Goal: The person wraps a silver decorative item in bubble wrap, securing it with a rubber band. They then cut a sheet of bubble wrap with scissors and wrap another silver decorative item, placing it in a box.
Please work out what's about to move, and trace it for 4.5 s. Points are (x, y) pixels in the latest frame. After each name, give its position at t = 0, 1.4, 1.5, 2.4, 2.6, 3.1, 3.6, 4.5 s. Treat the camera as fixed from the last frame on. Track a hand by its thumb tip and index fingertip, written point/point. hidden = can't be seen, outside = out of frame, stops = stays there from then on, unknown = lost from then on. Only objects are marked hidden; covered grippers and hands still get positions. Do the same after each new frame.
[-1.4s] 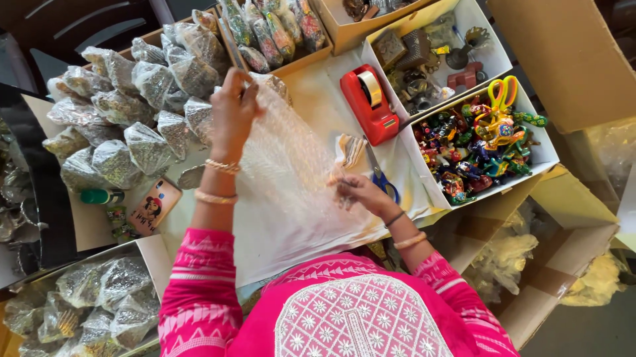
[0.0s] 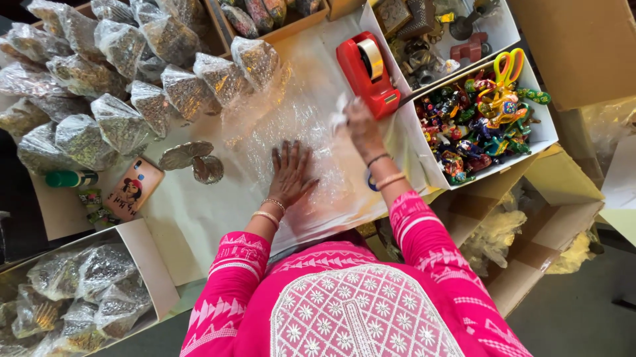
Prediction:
blue-handled scissors: (372, 178) (369, 242) (366, 242) (357, 236) (357, 235) (358, 237) (354, 226) (347, 221)
left hand: (319, 180)/(307, 146) (333, 205)/(339, 189) (333, 206)/(338, 190) (334, 207)/(339, 192) (335, 208)/(339, 193) (334, 209)/(340, 194) (334, 210)/(338, 194) (326, 206)/(333, 200)
right hand: (348, 115)/(342, 108) (373, 251)/(370, 251) (370, 250)/(365, 254) (361, 248)/(360, 251) (362, 246)/(360, 251) (366, 247)/(364, 254) (360, 237)/(361, 242) (355, 229)/(355, 235)

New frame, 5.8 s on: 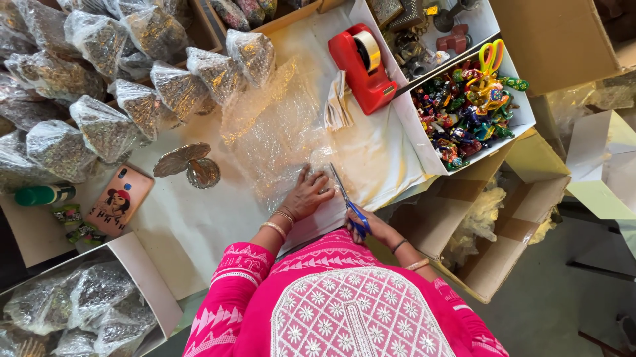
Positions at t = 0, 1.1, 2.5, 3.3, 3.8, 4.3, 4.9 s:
blue-handled scissors: (349, 202) (352, 202) (351, 190) (346, 178) (346, 173) (344, 166) (351, 174)
right hand: (350, 210)/(347, 221) (353, 210)/(352, 218) (353, 198)/(352, 208) (345, 187)/(345, 194) (345, 181)/(346, 189) (342, 172)/(342, 179) (352, 180)/(353, 190)

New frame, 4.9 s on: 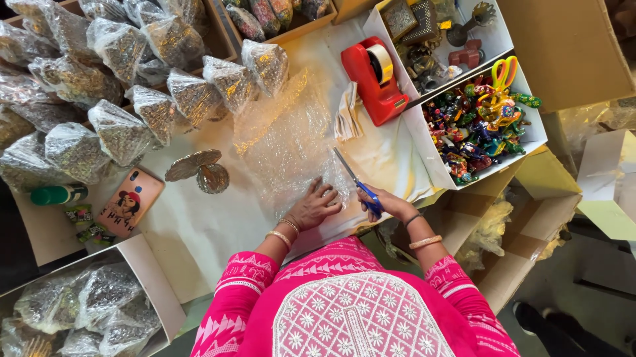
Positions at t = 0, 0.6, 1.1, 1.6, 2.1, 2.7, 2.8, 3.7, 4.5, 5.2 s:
blue-handled scissors: (359, 183) (344, 165) (345, 175) (345, 177) (345, 177) (343, 169) (342, 169) (341, 157) (336, 150) (336, 152)
left hand: (328, 208)/(338, 204) (328, 207)/(337, 203) (322, 163)/(318, 148) (321, 160)/(307, 127) stops
right hand: (359, 190)/(360, 200) (342, 173)/(340, 176) (346, 183)/(346, 190) (345, 185)/(344, 190) (345, 184)/(343, 190) (342, 177)/(341, 182) (341, 176)/(341, 182) (338, 167)/(342, 172) (333, 158)/(335, 164) (332, 161)/(335, 167)

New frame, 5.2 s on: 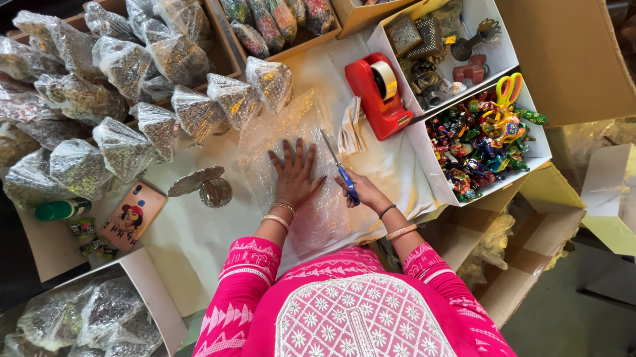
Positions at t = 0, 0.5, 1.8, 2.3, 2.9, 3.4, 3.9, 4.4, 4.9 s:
blue-handled scissors: (340, 168) (338, 162) (330, 138) (328, 131) (336, 137) (330, 128) (351, 145) (336, 136) (328, 123)
right hand: (335, 178)/(339, 182) (332, 170)/(334, 174) (325, 146)/(328, 146) (322, 137)/(328, 145) (333, 143)/(336, 155) (326, 130)/(329, 144) (347, 152)/(349, 157) (333, 142)/(334, 150) (324, 128)/(329, 139)

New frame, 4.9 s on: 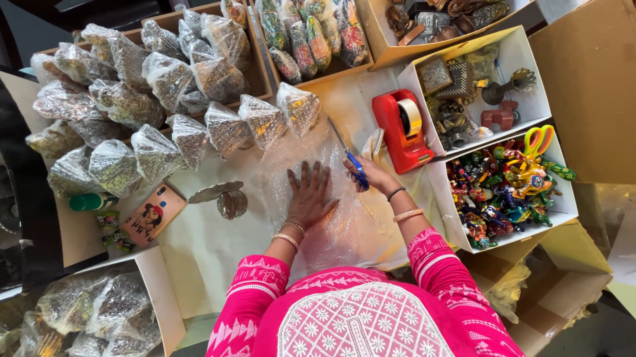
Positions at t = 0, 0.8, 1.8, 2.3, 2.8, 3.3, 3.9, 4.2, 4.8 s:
clear bubble wrap sheet: (312, 194) (312, 194) (317, 194) (317, 208) (332, 203) (332, 203) (332, 203) (332, 203) (327, 219)
blue-handled scissors: (350, 156) (349, 148) (407, 201) (418, 201) stops
small bubble wrap scrap: hidden hidden hidden (358, 224) (399, 247) (515, 329) hidden hidden hidden
left hand: (337, 200)/(325, 167) (337, 200)/(325, 166) (327, 196)/(315, 170) (326, 238)/(319, 212) (397, 255)/(397, 247) (353, 242)/(356, 235) (312, 241)/(315, 229) (310, 243)/(313, 229) (308, 230)/(306, 226)
right hand: (346, 160)/(349, 170) (345, 154)/(352, 163) (412, 222)/(418, 204) (360, 229)/(362, 226) (403, 248)/(402, 250) (517, 328)/(519, 330) (484, 296)/(486, 298) (535, 290)/(536, 295) (348, 243)/(348, 238)

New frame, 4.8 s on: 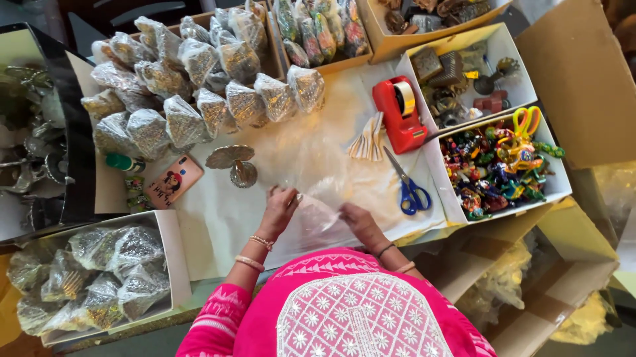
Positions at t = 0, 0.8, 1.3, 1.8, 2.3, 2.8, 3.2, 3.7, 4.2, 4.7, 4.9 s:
clear bubble wrap sheet: (316, 188) (323, 177) (309, 155) (299, 168) (299, 168) (299, 168) (297, 170) (307, 165) (323, 154) (327, 150) (328, 149)
silver decorative pedestal dish: (235, 164) (235, 164) (235, 164) (235, 164) (203, 162) (317, 168) (309, 161) (307, 168) (313, 162) (304, 157) (304, 157)
left hand: (299, 200)/(297, 195) (258, 193)/(259, 193) (294, 203)/(290, 185) (237, 181)/(220, 177) (201, 174)/(197, 173) (296, 179)/(296, 172) (257, 180)/(226, 172) (249, 168)/(251, 165) (300, 159)/(302, 163) (318, 178)/(318, 165) (322, 183)/(324, 172)
right hand: (337, 218)/(338, 214) (380, 141)/(374, 146) (361, 137)/(367, 122) (332, 172)/(330, 153) (350, 181)/(350, 171) (327, 171)/(325, 158) (322, 159)/(324, 143) (318, 159)/(316, 140) (320, 154)/(321, 139) (315, 152)/(316, 133) (310, 161)/(308, 136)

